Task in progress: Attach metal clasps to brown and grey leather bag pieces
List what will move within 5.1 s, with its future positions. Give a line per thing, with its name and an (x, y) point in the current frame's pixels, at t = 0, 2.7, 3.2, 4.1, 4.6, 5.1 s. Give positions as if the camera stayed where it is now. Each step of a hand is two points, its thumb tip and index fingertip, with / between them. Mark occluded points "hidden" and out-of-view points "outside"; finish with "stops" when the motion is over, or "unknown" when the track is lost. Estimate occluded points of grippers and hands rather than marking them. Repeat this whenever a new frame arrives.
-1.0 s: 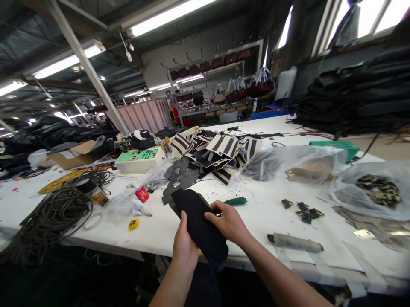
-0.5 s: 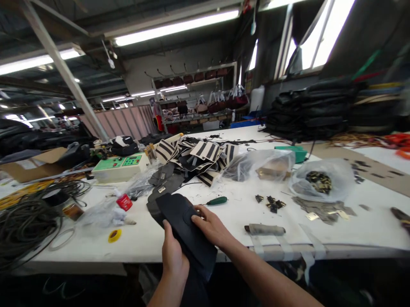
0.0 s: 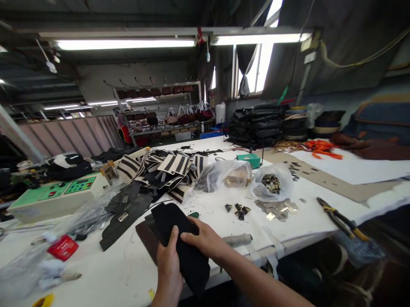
stack of black leather pieces: (181, 243) (212, 221) stops
stack of brown leather pieces: (208, 177) (208, 177) (224, 186) (267, 210) (214, 231) (168, 295)
large clear plastic bag: (221, 177) (231, 185) (245, 188) (207, 166) (197, 182) (197, 182)
left hand: (177, 227)/(172, 224) (202, 180)/(204, 176) (202, 167)/(202, 169) (190, 157)/(188, 158) (206, 216)/(203, 210) (151, 272)/(167, 268)

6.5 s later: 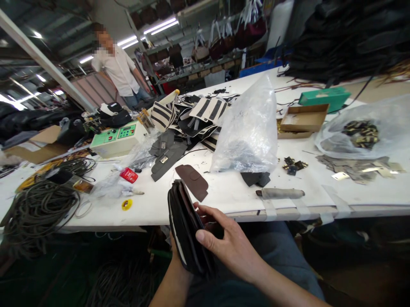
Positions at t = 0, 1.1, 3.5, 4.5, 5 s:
stack of black leather pieces: (256, 178) (256, 178) (256, 178) (246, 166) (238, 158)
stack of brown leather pieces: (190, 229) (196, 222) (159, 200) stops
large clear plastic bag: (249, 132) (249, 132) (181, 148) (190, 162) (192, 164)
left hand: (182, 215)/(194, 208) (173, 216)/(184, 206) (196, 208)/(172, 178) (193, 175)/(192, 173) (192, 172)/(191, 173)

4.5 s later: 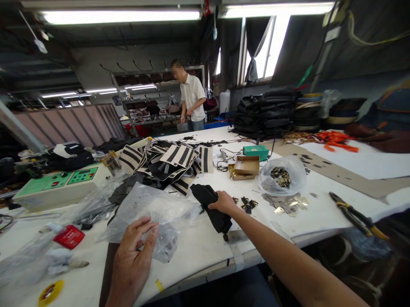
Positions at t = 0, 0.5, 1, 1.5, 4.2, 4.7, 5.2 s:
stack of black leather pieces: (211, 207) (205, 201) (205, 276) (222, 256) hidden hidden (219, 164)
large clear plastic bag: (154, 215) (155, 218) (162, 223) (151, 234) hidden hidden (233, 157)
left hand: (156, 232)/(156, 227) (154, 229)/(154, 228) (145, 217)/(149, 216) (138, 221)/(144, 218) unknown
right hand: (210, 206)/(216, 197) (208, 205)/(213, 199) (221, 262)/(214, 250) (220, 234)/(215, 236) unknown

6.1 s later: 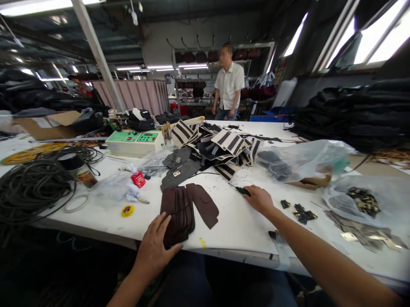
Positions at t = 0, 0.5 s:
green-handled awl: (243, 191) (254, 183)
right hand: (246, 194)/(243, 190) (192, 201)/(195, 197)

